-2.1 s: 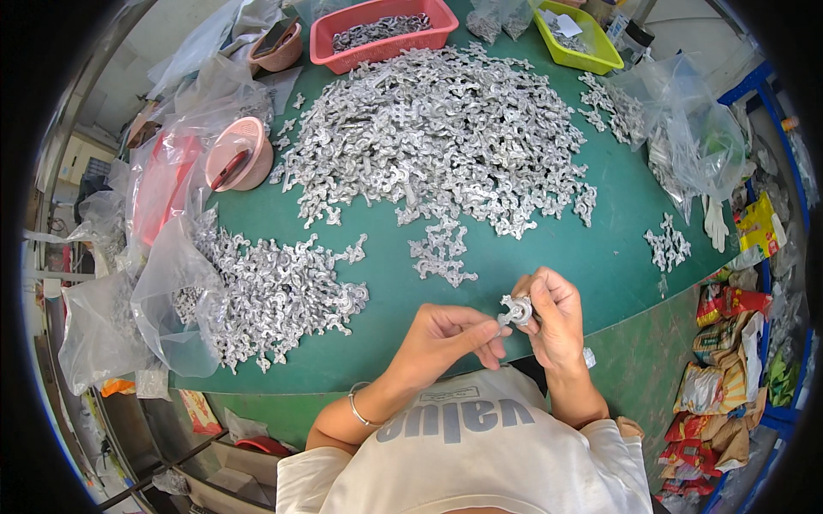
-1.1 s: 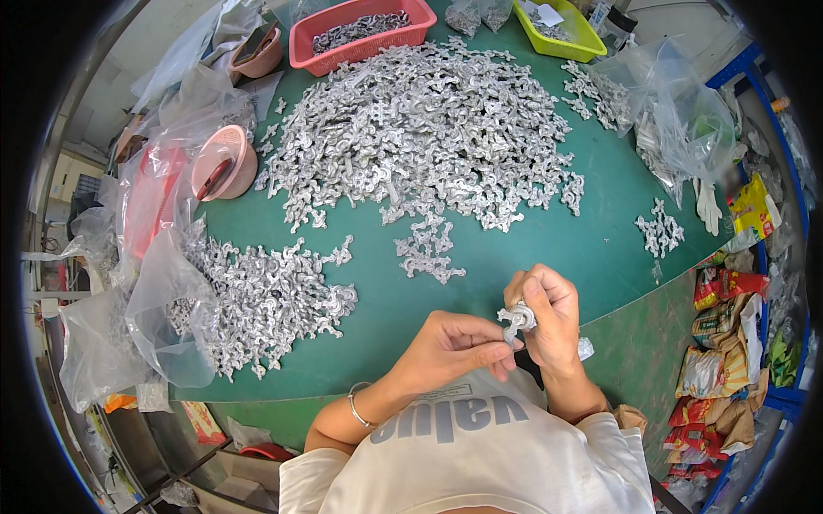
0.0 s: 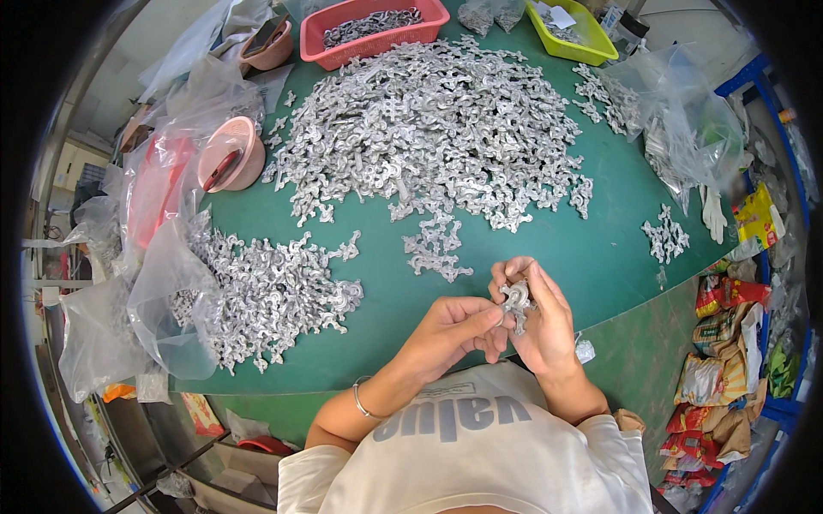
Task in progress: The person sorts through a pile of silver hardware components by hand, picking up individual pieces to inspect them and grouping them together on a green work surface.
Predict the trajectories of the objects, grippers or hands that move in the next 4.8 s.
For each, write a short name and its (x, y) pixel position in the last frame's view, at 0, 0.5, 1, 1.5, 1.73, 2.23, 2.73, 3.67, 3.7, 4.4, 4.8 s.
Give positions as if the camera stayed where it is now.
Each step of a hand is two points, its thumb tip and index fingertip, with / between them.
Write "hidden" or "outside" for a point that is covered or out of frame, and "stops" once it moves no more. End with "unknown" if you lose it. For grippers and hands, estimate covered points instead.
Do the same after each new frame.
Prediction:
silver metal bracket: (517, 302) (507, 300) (342, 282) hidden hidden hidden hidden hidden hidden hidden hidden
silver metal bracket: hidden hidden hidden (468, 246) (478, 260) (469, 300) hidden hidden hidden hidden hidden
silver metal bracket: (455, 270) (455, 270) (455, 270) (455, 270) (455, 270) (455, 270) (461, 269) (462, 309) (462, 309) hidden hidden
silver metal bracket: hidden hidden hidden hidden hidden hidden (431, 264) (431, 264) (431, 264) (452, 263) (452, 299)
left hand: (493, 309)/(510, 324) (506, 321)/(499, 306) (345, 295)/(342, 297) (375, 273)/(369, 252) (362, 283)/(361, 269) (447, 308)/(452, 282) (336, 296)/(338, 279) (441, 299)/(446, 308) (441, 299)/(445, 307) (383, 293)/(378, 274) (436, 303)/(440, 285)
right hand: (539, 262)/(512, 276) (538, 264)/(509, 277) (473, 259)/(461, 240) (477, 245)/(476, 242) (490, 253)/(481, 260) (489, 286)/(473, 288) (474, 276)/(478, 265) (486, 307)/(480, 313) (485, 307)/(479, 313) (477, 269)/(479, 264) (480, 304)/(483, 298)

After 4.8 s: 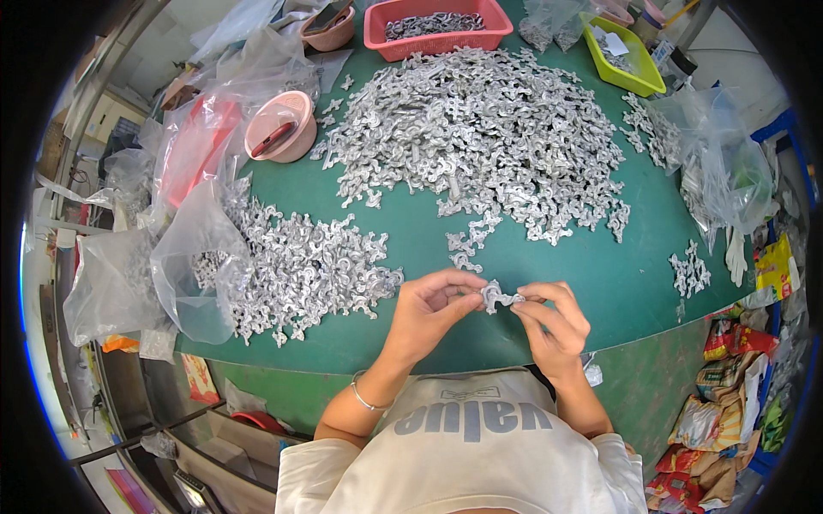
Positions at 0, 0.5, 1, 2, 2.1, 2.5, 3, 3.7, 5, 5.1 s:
silver metal bracket: (496, 297) (479, 303) hidden hidden hidden hidden hidden hidden hidden hidden
silver metal bracket: (464, 262) (464, 262) (464, 262) (495, 300) (495, 300) (503, 307) (509, 321) (527, 324) (549, 296) (551, 298)
left hand: (477, 300)/(484, 283) (464, 305)/(469, 288) (372, 279)/(382, 269) (475, 295)/(479, 296) (474, 291)/(477, 298) (479, 298)/(488, 294) (485, 315)/(496, 298) (510, 312)/(525, 297) (457, 254)/(455, 232) (458, 257)/(454, 235)
right hand: (518, 307)/(523, 301) (502, 315)/(513, 304) (488, 282)/(495, 264) (518, 310)/(517, 314) (519, 308)/(517, 316) (515, 320)/(523, 315) (513, 343)/(532, 328) (521, 351)/(551, 336) (554, 268)/(550, 280) (546, 275)/(541, 281)

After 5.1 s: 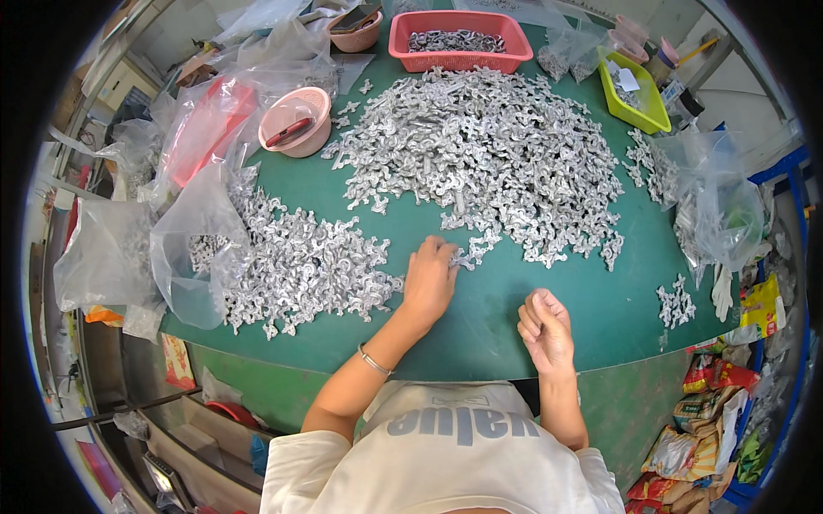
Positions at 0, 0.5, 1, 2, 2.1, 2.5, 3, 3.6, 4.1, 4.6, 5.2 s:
silver metal bracket: hidden (516, 304) (518, 318) (531, 325) (534, 328) (552, 343) (553, 340) (552, 328) hidden hidden hidden
silver metal bracket: hidden (477, 251) (477, 251) (477, 251) (477, 251) (477, 251) (477, 251) (472, 252) (529, 310) (536, 323) hidden
left hand: (455, 270)/(455, 248) (503, 322)/(511, 288) (500, 308)/(506, 309) (522, 307)/(529, 309) (527, 307)/(533, 311) (556, 314)/(567, 312) (554, 315)/(570, 297) (474, 263)/(472, 242) (513, 307)/(514, 319) (519, 323)/(519, 333) (385, 282)/(378, 268)
right hand: (540, 295)/(534, 301) (525, 317)/(527, 302) (542, 314)/(532, 331) (546, 337)/(541, 345) (545, 345)/(541, 347) (537, 376)/(548, 361) (555, 362)/(552, 331) (562, 310)/(548, 308) (542, 307)/(532, 290) (556, 316)/(539, 309) (559, 280)/(559, 267)

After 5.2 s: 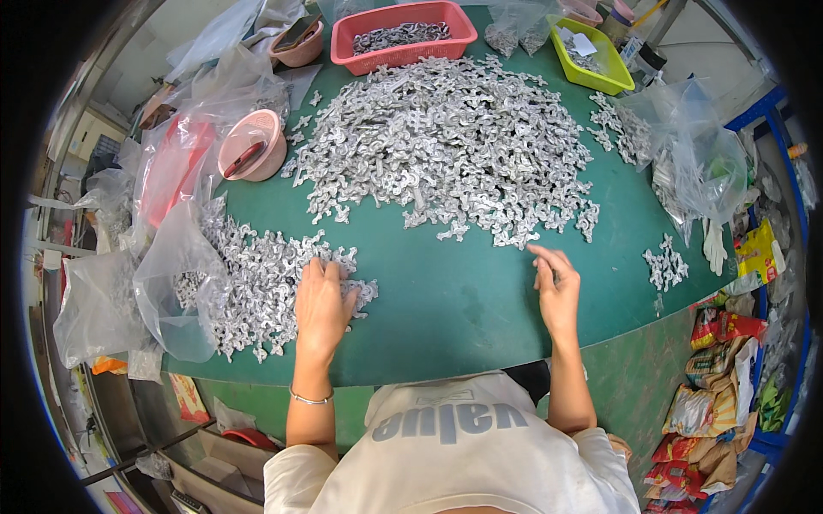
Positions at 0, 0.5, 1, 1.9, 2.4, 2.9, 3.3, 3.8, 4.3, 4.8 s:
silver metal bracket: hidden (511, 245) (514, 282) (634, 254) hidden hidden hidden hidden hidden hidden
silver metal bracket: hidden hidden hidden hidden hidden (577, 248) (576, 274) (597, 291) (627, 309) (628, 315)
left hand: (356, 290)/(347, 277) (481, 275)/(478, 240) (495, 296)/(498, 275) (495, 310)/(499, 272) (526, 260)/(535, 230) (542, 266)/(553, 236) (561, 279)/(574, 260) (582, 295)/(595, 274) (615, 314)/(631, 287) (621, 308)/(627, 296)
right hand: (533, 260)/(532, 247) (521, 250)/(519, 248) (537, 276)/(524, 285) (639, 264)/(630, 263) (596, 253)/(597, 245) (590, 257)/(581, 265) (595, 275)/(582, 287) (608, 301)/(603, 300) (628, 333)/(625, 326) (635, 332)/(628, 329)

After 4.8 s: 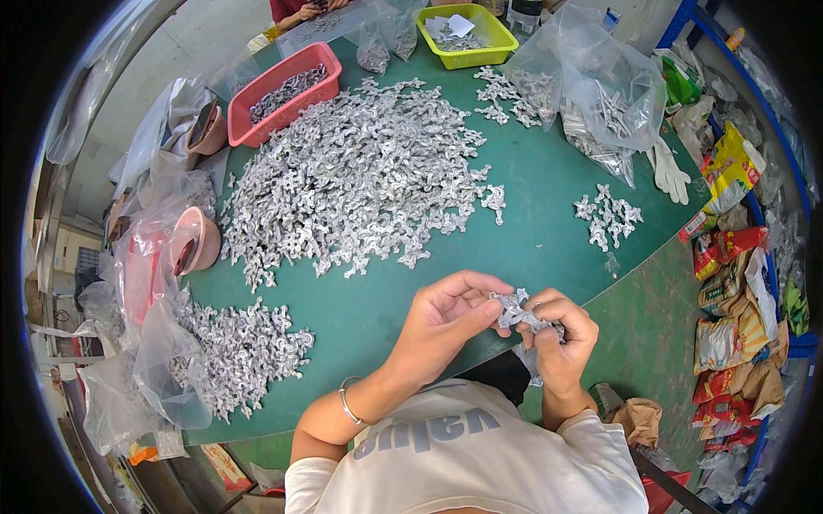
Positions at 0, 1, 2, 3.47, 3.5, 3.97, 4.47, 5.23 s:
silver metal bracket: (514, 310) (534, 320) (526, 319) (500, 303) (501, 302) (402, 302) hidden hidden
silver metal bracket: (494, 202) (494, 202) (494, 202) (494, 202) (494, 202) (494, 202) (494, 202) (471, 291)
left hand: (494, 307)/(506, 289) (517, 316)/(531, 300) (504, 318)/(522, 300) (478, 304)/(497, 269) (478, 303)/(497, 269) (392, 298)/(405, 279) (312, 340)/(316, 326) (447, 314)/(445, 279)
right hand: (528, 326)/(530, 322) (571, 340)/(542, 335) (572, 330)/(531, 332) (499, 336)/(520, 324) (499, 336)/(520, 324) (494, 277)/(497, 269) (508, 219)/(511, 218) (483, 305)/(484, 300)

